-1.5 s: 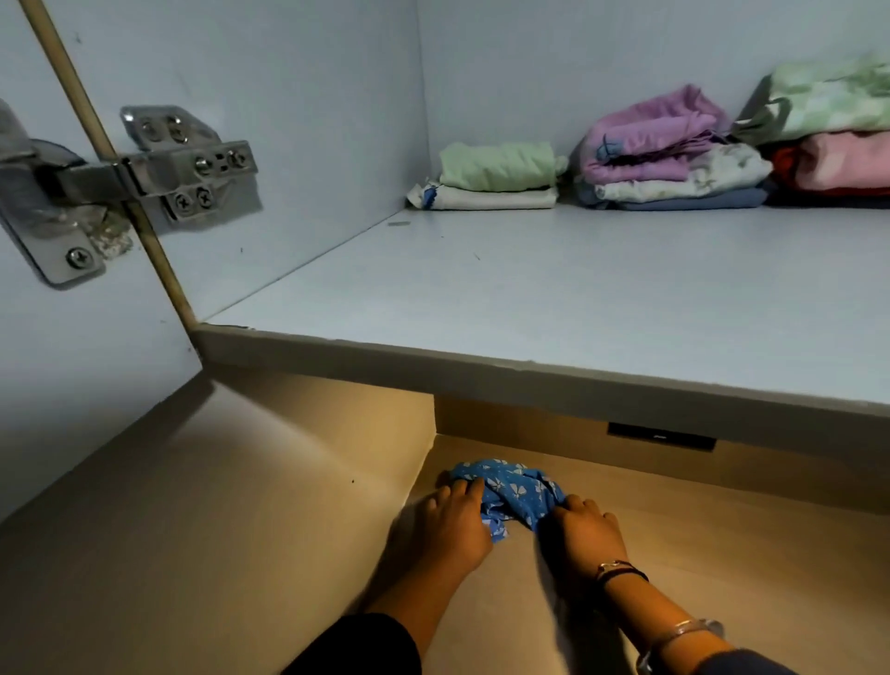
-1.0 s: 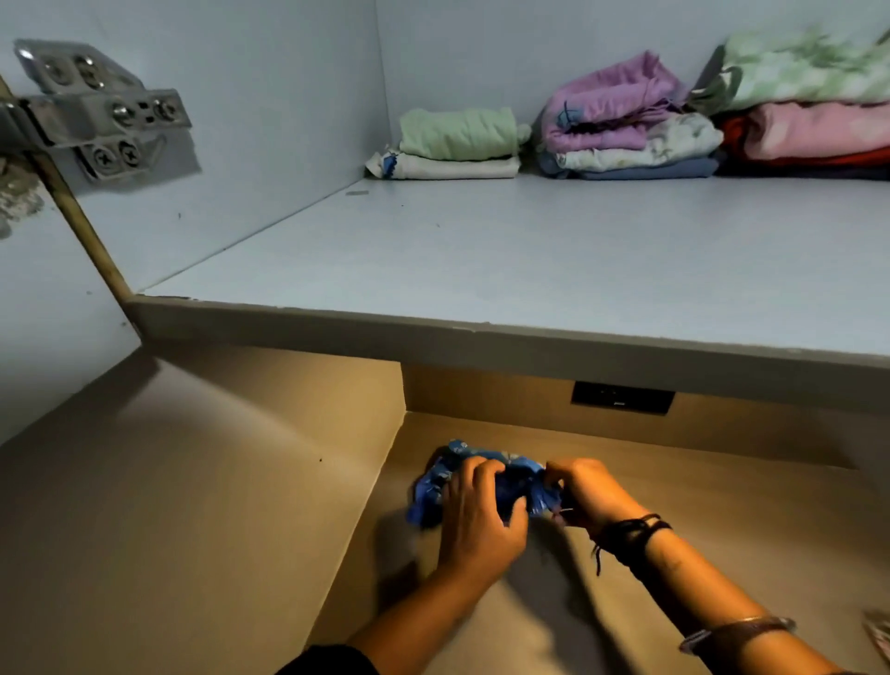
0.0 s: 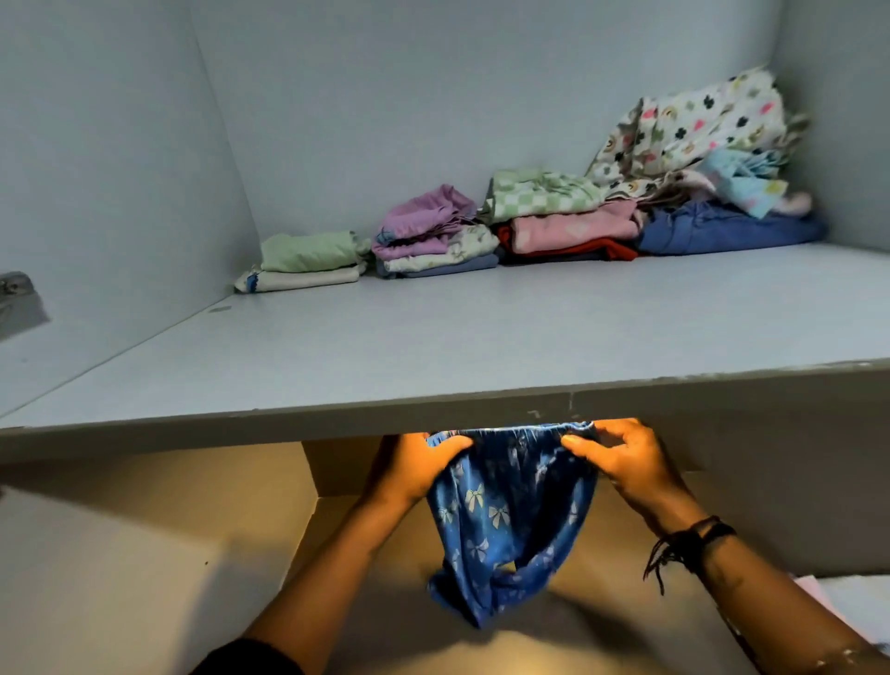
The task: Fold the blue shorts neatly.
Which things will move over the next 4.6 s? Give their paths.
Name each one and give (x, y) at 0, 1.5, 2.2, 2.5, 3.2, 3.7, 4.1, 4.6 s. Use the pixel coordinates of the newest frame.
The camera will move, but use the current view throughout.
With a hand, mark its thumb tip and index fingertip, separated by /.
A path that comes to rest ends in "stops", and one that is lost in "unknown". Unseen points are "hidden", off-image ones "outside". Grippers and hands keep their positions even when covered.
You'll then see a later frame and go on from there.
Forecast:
blue bow-print shorts: (506, 518) (465, 541) (512, 651) (540, 646) (632, 623) (606, 658) (606, 653) (614, 643)
left hand: (467, 443)/(456, 458) (356, 451)/(368, 445) (383, 638)/(384, 644) (404, 639)/(404, 645) (633, 579)/(618, 602) (544, 600)/(519, 593) (545, 617)/(527, 617) (602, 586)/(580, 609)
right hand: (560, 438)/(565, 443) (525, 627)/(485, 606) (575, 622)/(561, 564) outside/(469, 645) (614, 628)/(605, 622) outside/(716, 657) outside outside

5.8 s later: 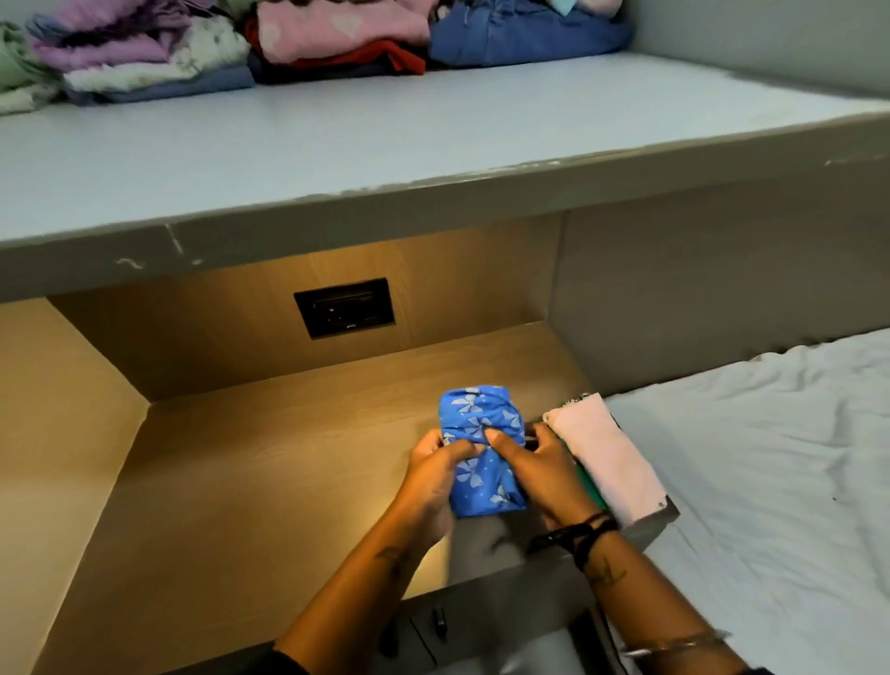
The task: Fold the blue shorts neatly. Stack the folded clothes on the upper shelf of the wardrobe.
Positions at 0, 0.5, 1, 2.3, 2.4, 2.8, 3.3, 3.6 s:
blue bow-print shorts: (483, 450) (603, 438) (606, 434) outside outside outside outside outside
stack of folded pink and green clothes: (606, 462) (606, 462) (622, 495) outside outside (632, 27) (670, 8) outside
left hand: (481, 451)/(478, 433) (592, 437)/(578, 444) (609, 439)/(600, 447) outside outside outside outside outside
right hand: (484, 434)/(493, 435) (603, 425)/(617, 432) (604, 420)/(599, 441) outside outside outside outside outside

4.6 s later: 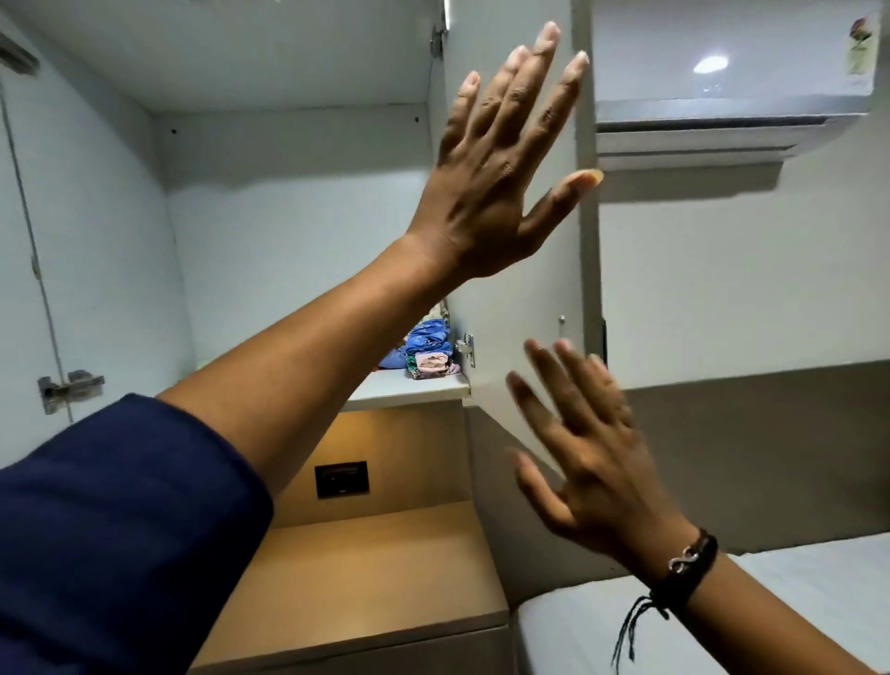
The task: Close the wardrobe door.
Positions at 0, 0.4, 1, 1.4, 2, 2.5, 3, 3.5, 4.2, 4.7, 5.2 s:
wood-grain wardrobe door with black handle: (25, 306) (25, 306) (25, 306) (25, 306) (25, 306) (25, 306) (25, 306) (25, 306) outside (64, 258) (131, 288)
wood-grain wardrobe door with black handle: (531, 285) (545, 162) (441, 245) (358, 247) (346, 265) (363, 286) (346, 274) (312, 272) (249, 267) stops
left hand: (583, 170)/(558, 76) (603, 202)/(599, 117) (445, 221)/(397, 138) (350, 270)/(336, 184) (330, 288)/(311, 228) (337, 296)/(318, 245) (234, 312)/(193, 275) outside outside (173, 398)/(143, 367) (239, 378)/(205, 359)
right hand: (511, 445)/(519, 366) (558, 453)/(592, 372) (406, 488)/(440, 389) (306, 450)/(336, 377) (279, 405)/(303, 353) (293, 394)/(313, 352) (289, 401)/(307, 357) outside outside (116, 278)/(122, 209) (174, 290)/(184, 231)

